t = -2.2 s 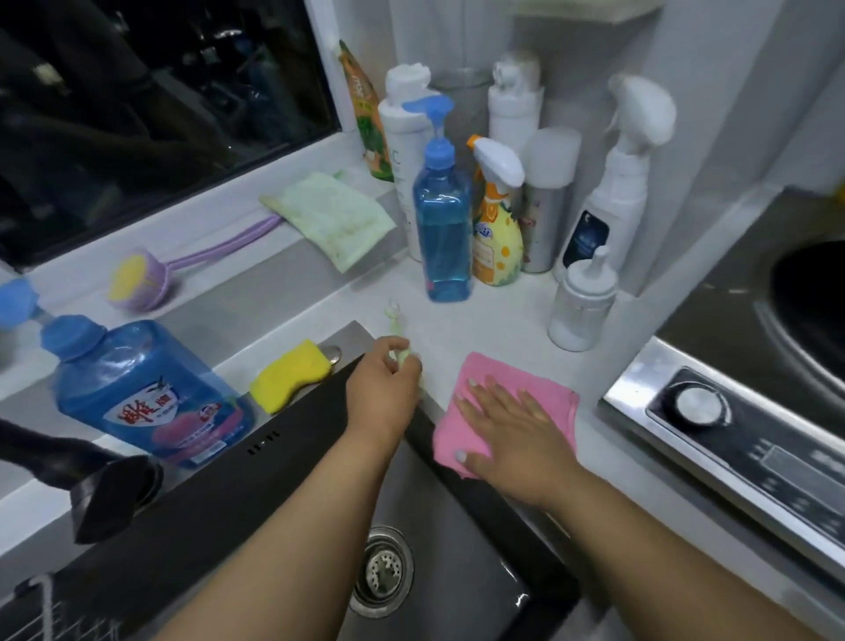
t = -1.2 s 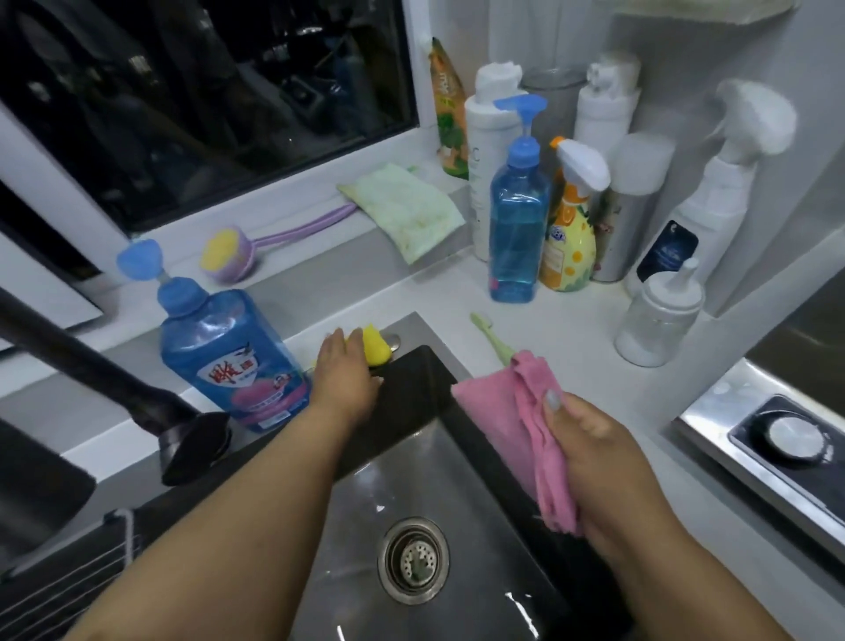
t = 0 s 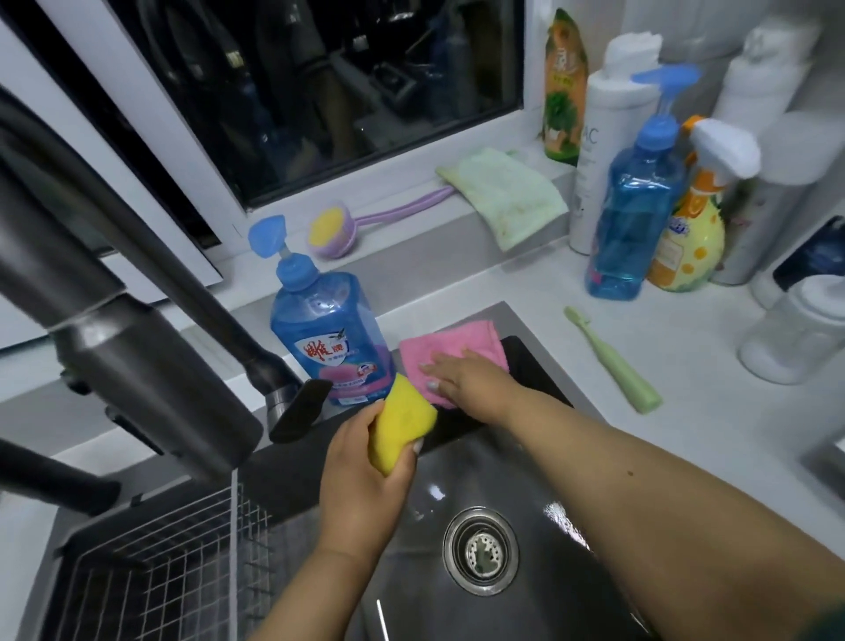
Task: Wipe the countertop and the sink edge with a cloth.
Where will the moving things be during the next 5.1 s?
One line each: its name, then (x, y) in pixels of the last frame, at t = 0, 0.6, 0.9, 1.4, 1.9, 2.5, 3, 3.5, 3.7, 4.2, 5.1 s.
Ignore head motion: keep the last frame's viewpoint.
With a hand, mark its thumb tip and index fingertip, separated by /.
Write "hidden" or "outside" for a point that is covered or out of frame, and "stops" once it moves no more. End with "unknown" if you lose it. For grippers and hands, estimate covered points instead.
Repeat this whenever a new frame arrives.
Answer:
pink cloth: (453, 357) (561, 362) (559, 359) (461, 371) (432, 321) (372, 363) (448, 470) (474, 460) (483, 448) (601, 461) (759, 526)
yellow sponge: (400, 423) (476, 310) (495, 315) (480, 319) stops
wide blue dish soap pump bottle with pink label: (330, 337) (330, 337) (330, 337) (340, 326) (309, 256) (289, 234) (354, 300) (371, 315) stops
left hand: (417, 442)/(390, 402) (471, 320)/(463, 290) (503, 326)/(477, 280) (359, 321)/(269, 262) (335, 247)/(277, 204) (311, 218)/(248, 175) (367, 296)/(333, 253) (384, 315)/(327, 251) (357, 324)/(310, 278) (475, 539)/(476, 508) outside
right hand: (434, 383)/(425, 370) (583, 319)/(553, 327) (589, 314)/(554, 317) (486, 318)/(458, 318) (444, 297)/(424, 297) (342, 396)/(346, 376) (442, 425)/(430, 431) (491, 422)/(466, 416) (510, 410)/(480, 400) (659, 417)/(605, 409) (680, 541)/(680, 471)

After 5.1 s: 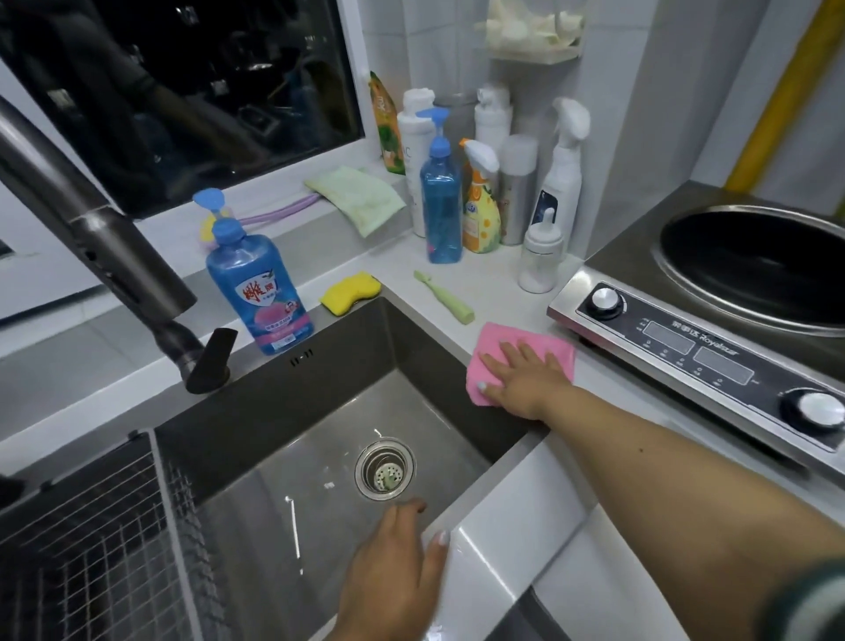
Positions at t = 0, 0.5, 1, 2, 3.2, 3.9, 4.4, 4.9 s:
pink cloth: (520, 362) (566, 386) (534, 477) (431, 590) outside outside outside outside
left hand: (443, 531)/(429, 488) (447, 527)/(413, 495) (317, 617)/(325, 598) outside outside outside outside outside
right hand: (482, 382)/(483, 348) (548, 406)/(528, 377) (505, 508)/(490, 463) outside/(384, 559) outside outside outside outside

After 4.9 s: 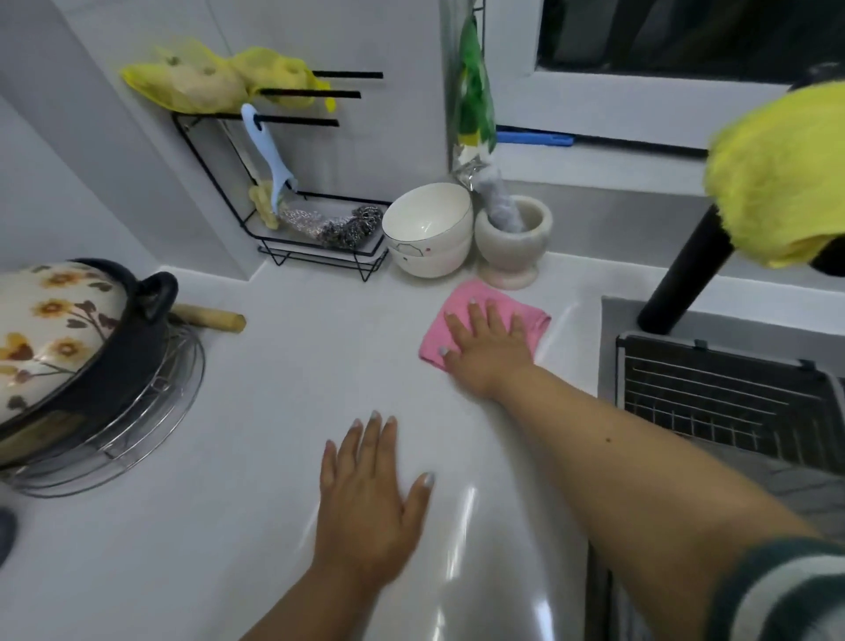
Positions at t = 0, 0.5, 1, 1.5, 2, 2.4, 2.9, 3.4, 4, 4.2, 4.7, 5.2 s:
pink cloth: (483, 325) (522, 429) (443, 341) (297, 455) (380, 365) (240, 526) outside (445, 501) (530, 480) (483, 555) outside outside
left hand: (422, 470)/(391, 427) (339, 494)/(314, 460) (255, 543)/(229, 525) (242, 544)/(224, 526) (230, 548)/(223, 507) (41, 587)/(108, 552) (131, 607)/(171, 607) (356, 581)/(355, 531) (379, 600)/(363, 527) (376, 598)/(365, 531) outside outside
right hand: (445, 345)/(450, 309) (503, 461)/(482, 410) (391, 373)/(410, 326) (267, 513)/(252, 462) (332, 404)/(339, 358) (184, 594)/(174, 534) outside (416, 538)/(395, 483) (477, 497)/(486, 440) (427, 579)/(426, 510) outside outside

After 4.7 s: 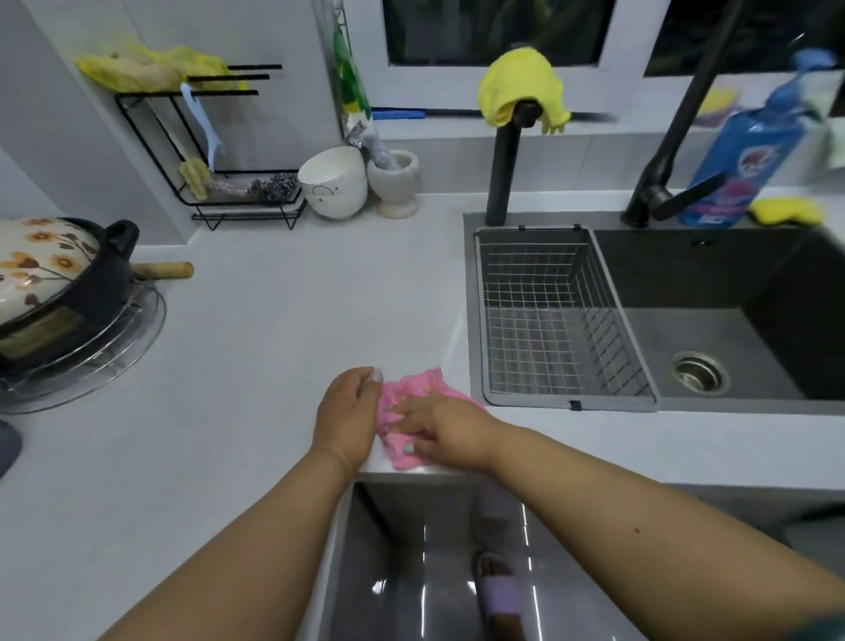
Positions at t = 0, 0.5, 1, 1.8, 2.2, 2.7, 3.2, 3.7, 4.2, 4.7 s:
pink cloth: (420, 415) (480, 446) (734, 418) (734, 305) (687, 275) (671, 259) (625, 254) (578, 188) (529, 195) (606, 191)
left hand: (373, 372)/(383, 392) (445, 383)/(446, 415) (585, 346)/(574, 381) (715, 301)/(700, 285) (679, 220)/(662, 258) (653, 183)/(667, 228) (594, 202)/(599, 230) (524, 266)/(501, 255) (514, 269)/(498, 255) (515, 266)/(497, 260)
right hand: (406, 443)/(389, 426) (497, 477)/(479, 469) (742, 436)/(713, 430) (756, 256)/(712, 274) (722, 252)/(704, 263) (652, 244)/(638, 242) (627, 230)/(616, 233) (572, 164)/(578, 159) (499, 221)/(504, 203) (571, 205)/(597, 195)

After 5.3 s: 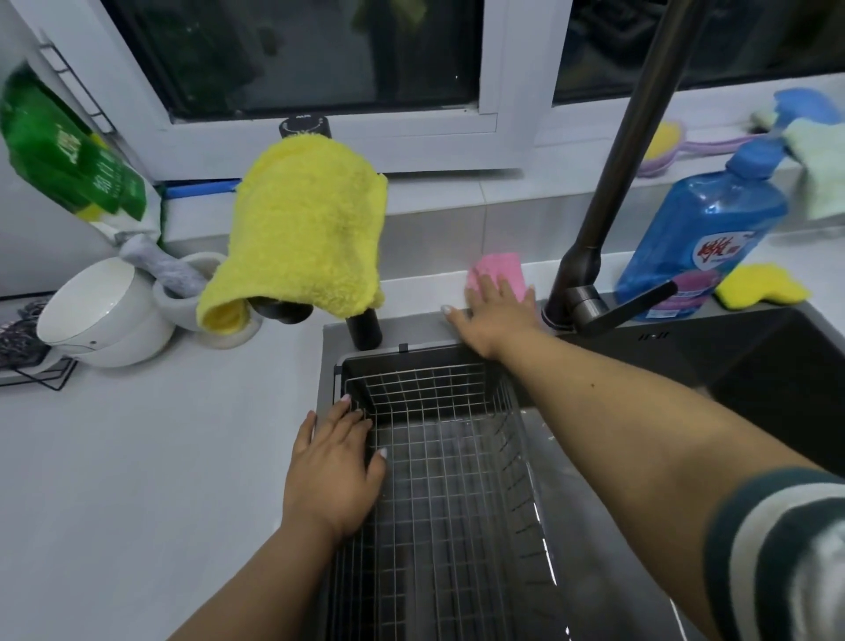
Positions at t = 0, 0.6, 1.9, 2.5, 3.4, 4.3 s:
pink cloth: (496, 280) (521, 313) (637, 529) outside outside outside
green toothbrush: outside outside outside outside outside (807, 314)
left hand: (382, 442)/(371, 413) (381, 443)/(371, 415) (602, 464)/(607, 456) (817, 531)/(814, 521) outside outside
right hand: (444, 303)/(466, 279) (491, 318)/(501, 327) (697, 586)/(653, 539) outside outside outside

